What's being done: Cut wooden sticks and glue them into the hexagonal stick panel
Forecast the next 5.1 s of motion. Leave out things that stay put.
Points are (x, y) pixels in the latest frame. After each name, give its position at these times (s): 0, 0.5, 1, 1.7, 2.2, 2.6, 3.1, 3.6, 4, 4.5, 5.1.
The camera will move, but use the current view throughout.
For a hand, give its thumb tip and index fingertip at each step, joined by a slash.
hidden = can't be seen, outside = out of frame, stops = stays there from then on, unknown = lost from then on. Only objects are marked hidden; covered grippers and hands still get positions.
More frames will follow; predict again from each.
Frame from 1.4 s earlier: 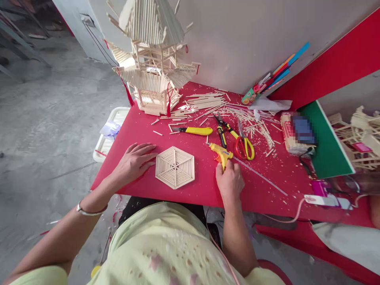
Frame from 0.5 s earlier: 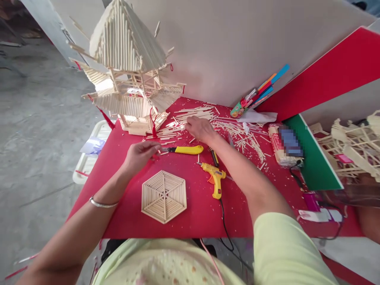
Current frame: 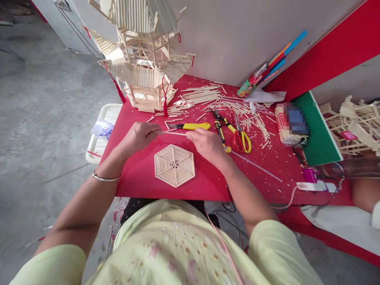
thin wooden stick: (173, 133) (181, 146) stops
left hand: (162, 132)/(163, 135) (169, 142)/(169, 143) (170, 143)/(170, 145) stops
right hand: (187, 136)/(185, 137) (197, 151)/(191, 149) (191, 162)/(192, 156) (193, 158)/(191, 152) stops

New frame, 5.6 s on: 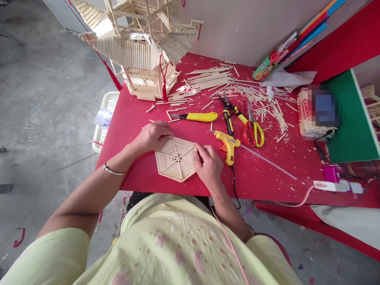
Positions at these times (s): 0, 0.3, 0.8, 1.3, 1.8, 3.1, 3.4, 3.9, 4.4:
red and yellow scissors: (253, 129) (253, 129) (253, 129) (253, 129) (253, 129) (253, 129) (253, 129) (251, 122) (274, 118)
thin wooden stick: (183, 140) (183, 140) (184, 141) (184, 140) (184, 140) (183, 140) (184, 138) (182, 109) (173, 104)
left hand: (172, 136)/(173, 139) (172, 135)/(173, 139) (171, 135)/(173, 138) (170, 135)/(173, 138) (170, 135)/(173, 138) (171, 135)/(173, 139) (172, 134)/(172, 136) (171, 120)/(170, 123) (166, 118)/(166, 121)
right hand: (196, 153)/(194, 143) (196, 153)/(194, 143) (196, 153)/(195, 143) (196, 153)/(194, 143) (196, 153)/(195, 143) (196, 153)/(194, 143) (213, 153)/(211, 143) (244, 127)/(256, 123) (251, 128)/(277, 111)

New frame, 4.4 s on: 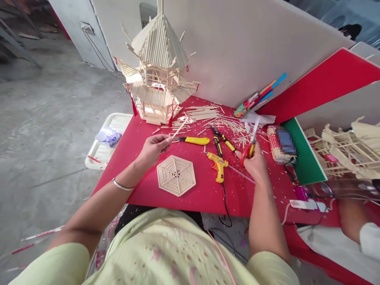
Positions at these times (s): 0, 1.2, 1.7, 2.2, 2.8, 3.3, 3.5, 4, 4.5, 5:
red and yellow scissors: (251, 145) (186, 154) (187, 155) (189, 157) (192, 162) (192, 162) (190, 169) (226, 161) (243, 153) (247, 161)
thin wooden stick: (179, 129) (183, 132) (187, 135) (188, 137) (186, 137) (188, 136) (178, 149) (164, 144) (173, 147) (192, 157)
left hand: (174, 139)/(172, 141) (174, 142)/(172, 144) (176, 145)/(175, 149) (180, 148)/(175, 154) (178, 148)/(178, 148) (173, 136)/(174, 131) (174, 132)/(181, 146) (167, 121)/(170, 129) (167, 122)/(176, 135) (195, 152)/(194, 148)
right hand: (235, 151)/(252, 140) (179, 160)/(183, 145) (188, 160)/(185, 148) (188, 163)/(184, 152) (185, 169)/(179, 164) (188, 169)/(183, 162) (189, 179)/(181, 173) (220, 166)/(218, 159) (235, 159)/(236, 154) (197, 158)/(191, 156)

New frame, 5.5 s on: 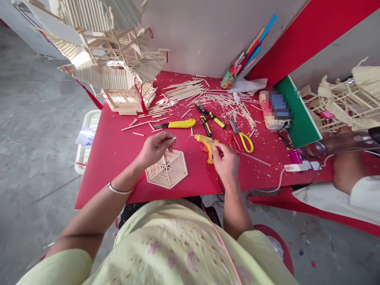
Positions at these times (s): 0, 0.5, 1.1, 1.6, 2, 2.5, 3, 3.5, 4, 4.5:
yellow hot glue gun: (208, 145) (208, 145) (208, 145) (208, 145) (209, 144) (211, 144) (208, 145) (204, 141) (184, 144) (183, 145)
thin wooden stick: (172, 139) (171, 139) (171, 135) (174, 147) (176, 144) (175, 142) (167, 132) stops
left hand: (176, 141)/(175, 142) (175, 142)/(174, 140) (175, 143)/(175, 138) (168, 144)/(169, 148) (169, 144)/(170, 147) (168, 144)/(170, 147) (167, 137)/(165, 139) (167, 138)/(165, 140) (166, 139)/(164, 141) (164, 140)/(164, 141)
right hand: (215, 146)/(213, 144) (173, 141)/(173, 136) (171, 138)/(171, 136) (180, 149)/(176, 146) (208, 155)/(211, 144) (210, 151)/(213, 148) (203, 155)/(203, 153) (193, 147)/(209, 139) (186, 148)/(190, 144) (188, 149)/(189, 144)

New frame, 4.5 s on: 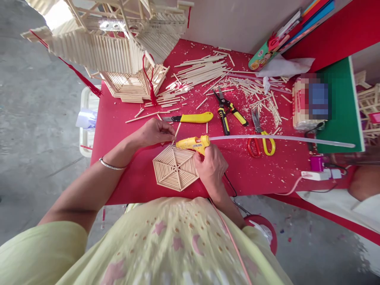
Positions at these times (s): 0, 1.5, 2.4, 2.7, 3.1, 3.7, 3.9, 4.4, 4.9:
yellow hot glue gun: (197, 144) (199, 144) (197, 145) (201, 147) (207, 149) (216, 154) (217, 155) (219, 153) (238, 151)
thin wooden stick: (177, 132) (177, 133) (177, 133) (178, 134) (181, 136) (185, 139) stops
right hand: (202, 151)/(204, 145) (202, 151)/(205, 145) (201, 151)/(204, 146) (205, 152)/(207, 148) (211, 155)/(213, 153) (221, 160)/(221, 160) (223, 160)/(223, 160) (218, 159)/(227, 157) (228, 157)/(248, 150)

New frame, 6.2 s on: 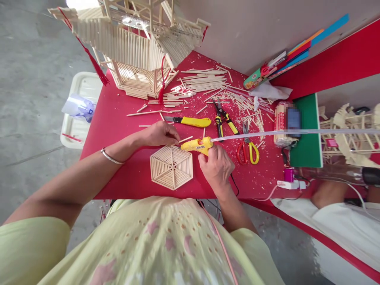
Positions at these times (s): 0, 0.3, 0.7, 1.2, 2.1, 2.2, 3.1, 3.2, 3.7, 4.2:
yellow hot glue gun: (200, 146) (210, 152) (213, 153) (220, 155) (227, 159) stops
thin wooden stick: (185, 140) (186, 142) (186, 146) (185, 149) stops
right hand: (208, 152)/(208, 145) (216, 157)/(217, 151) (219, 159)/(220, 157) (218, 160)/(223, 161) (196, 156)/(191, 151) (195, 157)/(191, 152) (196, 157)/(191, 152) (194, 156)/(191, 153) stops

